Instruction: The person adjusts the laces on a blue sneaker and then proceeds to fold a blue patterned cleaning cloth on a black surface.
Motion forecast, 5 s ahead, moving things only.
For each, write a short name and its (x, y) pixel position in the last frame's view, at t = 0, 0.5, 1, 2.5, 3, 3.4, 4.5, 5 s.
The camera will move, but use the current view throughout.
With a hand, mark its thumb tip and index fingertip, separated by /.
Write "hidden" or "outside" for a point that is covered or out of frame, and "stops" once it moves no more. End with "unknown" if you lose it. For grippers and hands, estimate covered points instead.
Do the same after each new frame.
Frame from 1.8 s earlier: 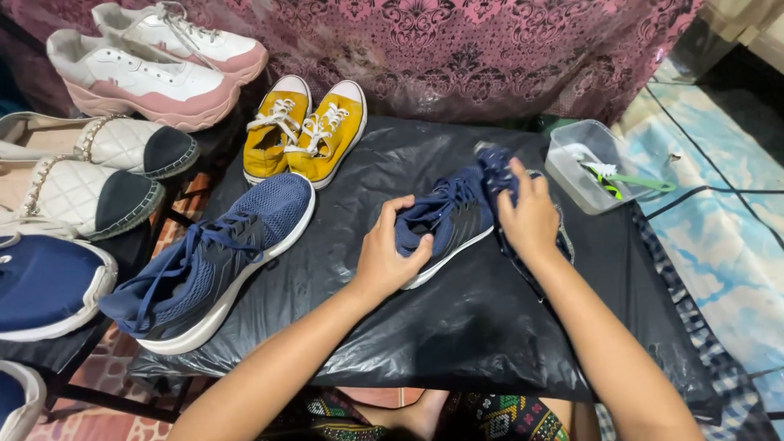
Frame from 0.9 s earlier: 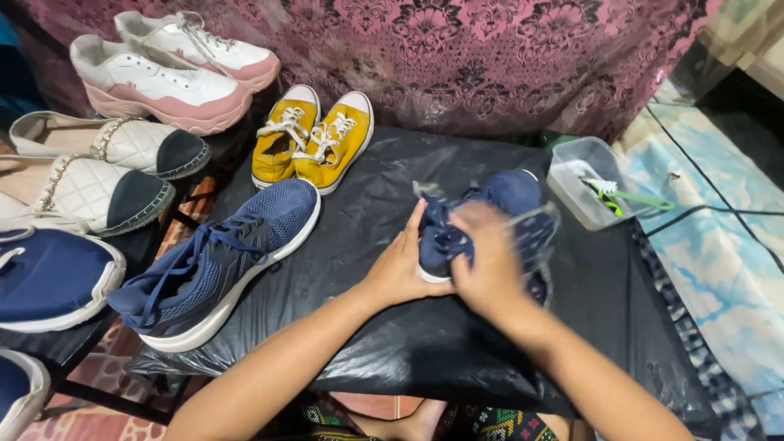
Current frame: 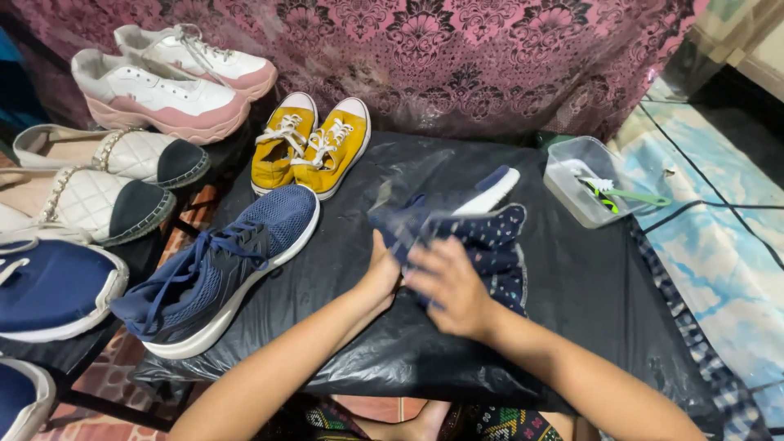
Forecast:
blue mesh sneaker with white sole: (447, 211) (454, 206) (450, 194) (369, 225) (253, 307) (201, 314) (320, 281) (320, 281)
navy patterned cleaning cloth: (481, 247) (505, 246) (470, 308) (498, 240) (499, 247) (499, 247) (506, 283) (481, 258)
left hand: (423, 222)/(382, 219) (429, 232)/(406, 213) (449, 247)/(412, 213) (378, 286)/(360, 258) (314, 356)/(284, 310) (212, 335)/(125, 318) (460, 290)/(491, 215) (415, 230)/(415, 223)
right hand: (430, 311)/(404, 275) (541, 194)/(537, 171) (500, 225)/(485, 222) (462, 267)/(465, 224) (349, 310)/(334, 256) (326, 342)/(310, 262) (527, 287)/(517, 283) (534, 281)/(523, 254)

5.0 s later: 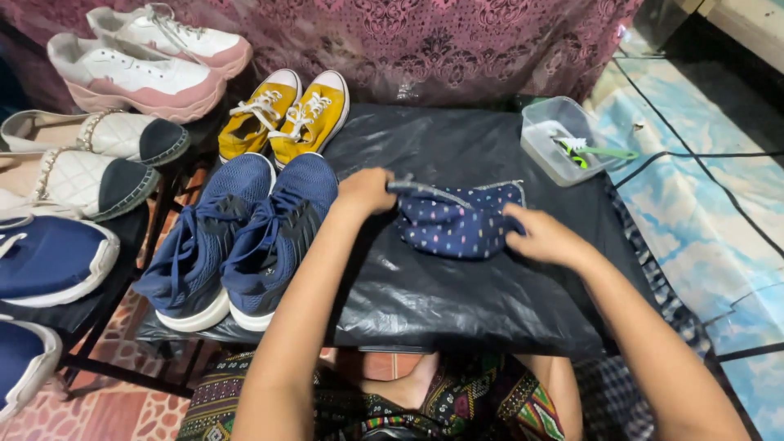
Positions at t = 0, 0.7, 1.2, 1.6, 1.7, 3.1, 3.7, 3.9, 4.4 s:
navy patterned cleaning cloth: (456, 220) (430, 214) (447, 261) (433, 254) (434, 249) (442, 237) stops
left hand: (391, 197)/(392, 190) (338, 225)/(348, 224) (442, 232)/(445, 183) (408, 193)/(410, 184) (408, 195)/(401, 192) (351, 316)/(345, 318) (383, 269)/(388, 276) (340, 313)/(373, 318) (355, 296)/(366, 295)
right hand: (506, 239)/(497, 215) (529, 243)/(509, 221) (509, 190)/(517, 180) (528, 217)/(524, 219) (530, 190)/(530, 197) (550, 276)/(532, 256) (555, 296)/(529, 288) (560, 295)/(537, 299) (558, 284)/(549, 288)

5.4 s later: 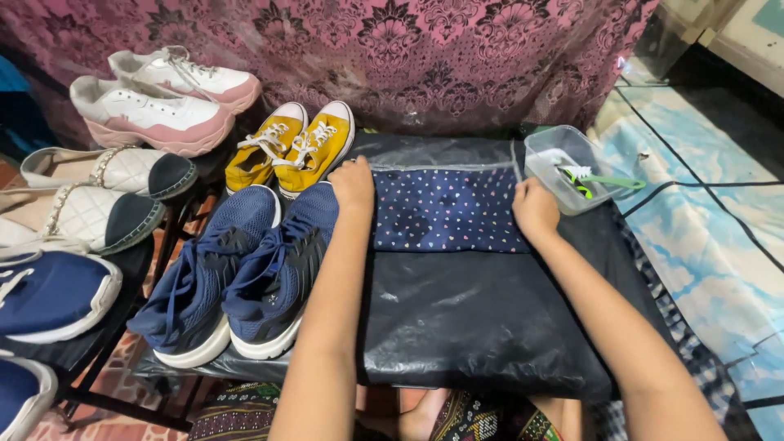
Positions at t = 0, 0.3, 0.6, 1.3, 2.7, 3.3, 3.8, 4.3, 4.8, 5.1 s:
navy patterned cleaning cloth: (447, 211) (443, 209) (440, 210) (435, 209) (428, 237) (405, 231) (428, 236) (430, 233) (430, 234) (431, 245)
left hand: (359, 163)/(360, 170) (355, 167)/(357, 171) (410, 174)/(402, 164) (522, 247)/(517, 217) (410, 217)/(427, 182) (459, 226)/(478, 195) (376, 237)/(378, 203) (384, 232)/(376, 212) (380, 223)/(376, 205) (396, 252)/(416, 242)
right hand: (520, 184)/(523, 191) (516, 187)/(525, 193) (509, 204)/(540, 213) (512, 201)/(521, 188) (468, 231)/(473, 186) (467, 234)/(468, 210) (467, 233)/(455, 213) (463, 293)/(416, 268) (440, 295)/(401, 277) (467, 293)/(428, 297)

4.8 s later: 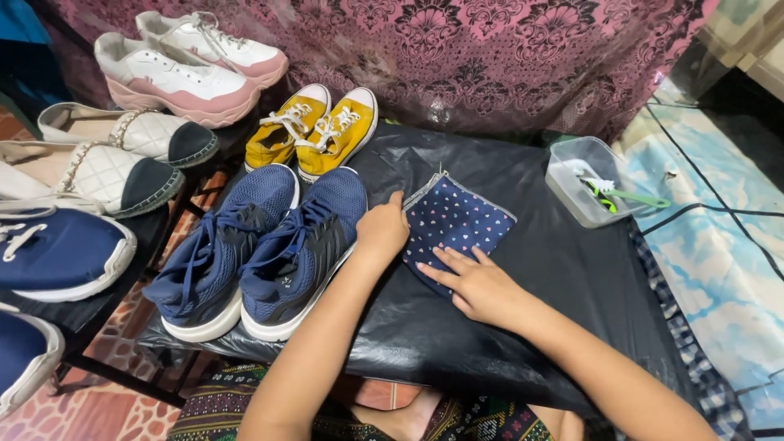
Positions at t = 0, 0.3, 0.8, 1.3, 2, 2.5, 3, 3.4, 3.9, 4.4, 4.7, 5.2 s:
navy patterned cleaning cloth: (453, 229) (456, 241) (452, 264) (461, 228) (458, 227) (450, 232) (449, 229) (445, 231) (451, 236) (452, 238) (461, 240) (514, 235)
left hand: (402, 214)/(399, 195) (420, 244)/(440, 236) (392, 273)/(421, 258) (427, 216)/(418, 233) (418, 206)/(409, 221) (410, 213)/(400, 222) (479, 225)/(472, 198) (465, 237)/(455, 206) (459, 227)/(435, 206) (442, 220)/(432, 208) (469, 233)/(468, 179) (445, 190)/(425, 160)
right hand: (459, 292)/(421, 269) (489, 292)/(448, 292) (517, 317)/(461, 268) (493, 224)/(509, 246) (512, 208)/(511, 203) (492, 215)/(498, 213) (492, 205)/(498, 203) (464, 225)/(464, 195) (468, 230)/(462, 209) (475, 236)/(483, 198) (479, 241)/(487, 195) (528, 207)/(538, 202)

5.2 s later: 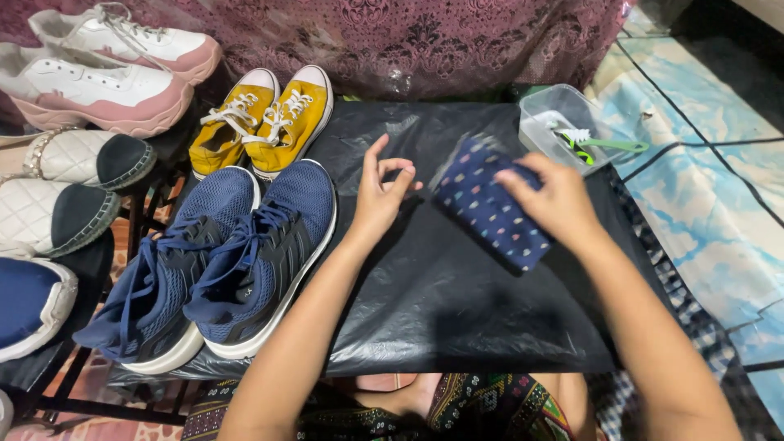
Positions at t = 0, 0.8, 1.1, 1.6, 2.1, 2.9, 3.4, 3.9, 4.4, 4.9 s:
navy patterned cleaning cloth: (492, 203) (596, 252) (597, 255) (597, 255) (597, 255) (598, 244) (520, 225) (509, 245) (502, 158) (465, 143)
left hand: (411, 169)/(386, 139) (436, 209)/(429, 177) (431, 207)/(426, 178) (434, 210)/(431, 180) (434, 211)/(432, 181) (439, 215)/(436, 184) (455, 219)/(456, 203) (468, 231)/(458, 211) (480, 258)/(481, 238) (483, 277)/(492, 256)
right hand: (501, 175)/(511, 167) (607, 220)/(642, 187) (592, 170)/(608, 164) (567, 161)/(589, 159) (564, 153)/(586, 152) (574, 262)/(609, 233) (516, 244)/(524, 216) (504, 240)/(540, 225) (500, 145)/(525, 134) (478, 142)/(491, 125)

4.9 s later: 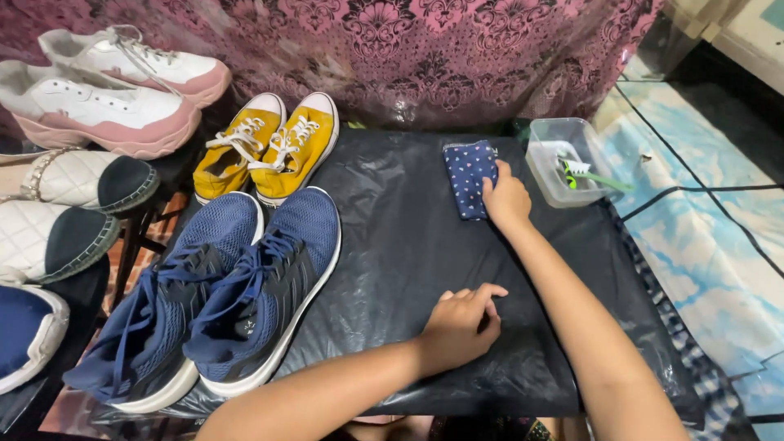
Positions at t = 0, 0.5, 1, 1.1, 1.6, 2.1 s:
navy patterned cleaning cloth: (473, 179) (500, 173) (507, 173) (507, 174) (506, 177) (512, 190)
left hand: (494, 319)/(503, 298) (495, 317)/(504, 292) (496, 321)/(508, 298) (496, 321)/(508, 298) (498, 320)/(512, 298) (556, 392)/(577, 388)
right hand: (486, 179)/(499, 162) (517, 175)/(524, 154) (465, 189)/(486, 166) (464, 188)/(491, 166) (493, 175)/(517, 160) (625, 321)/(671, 220)

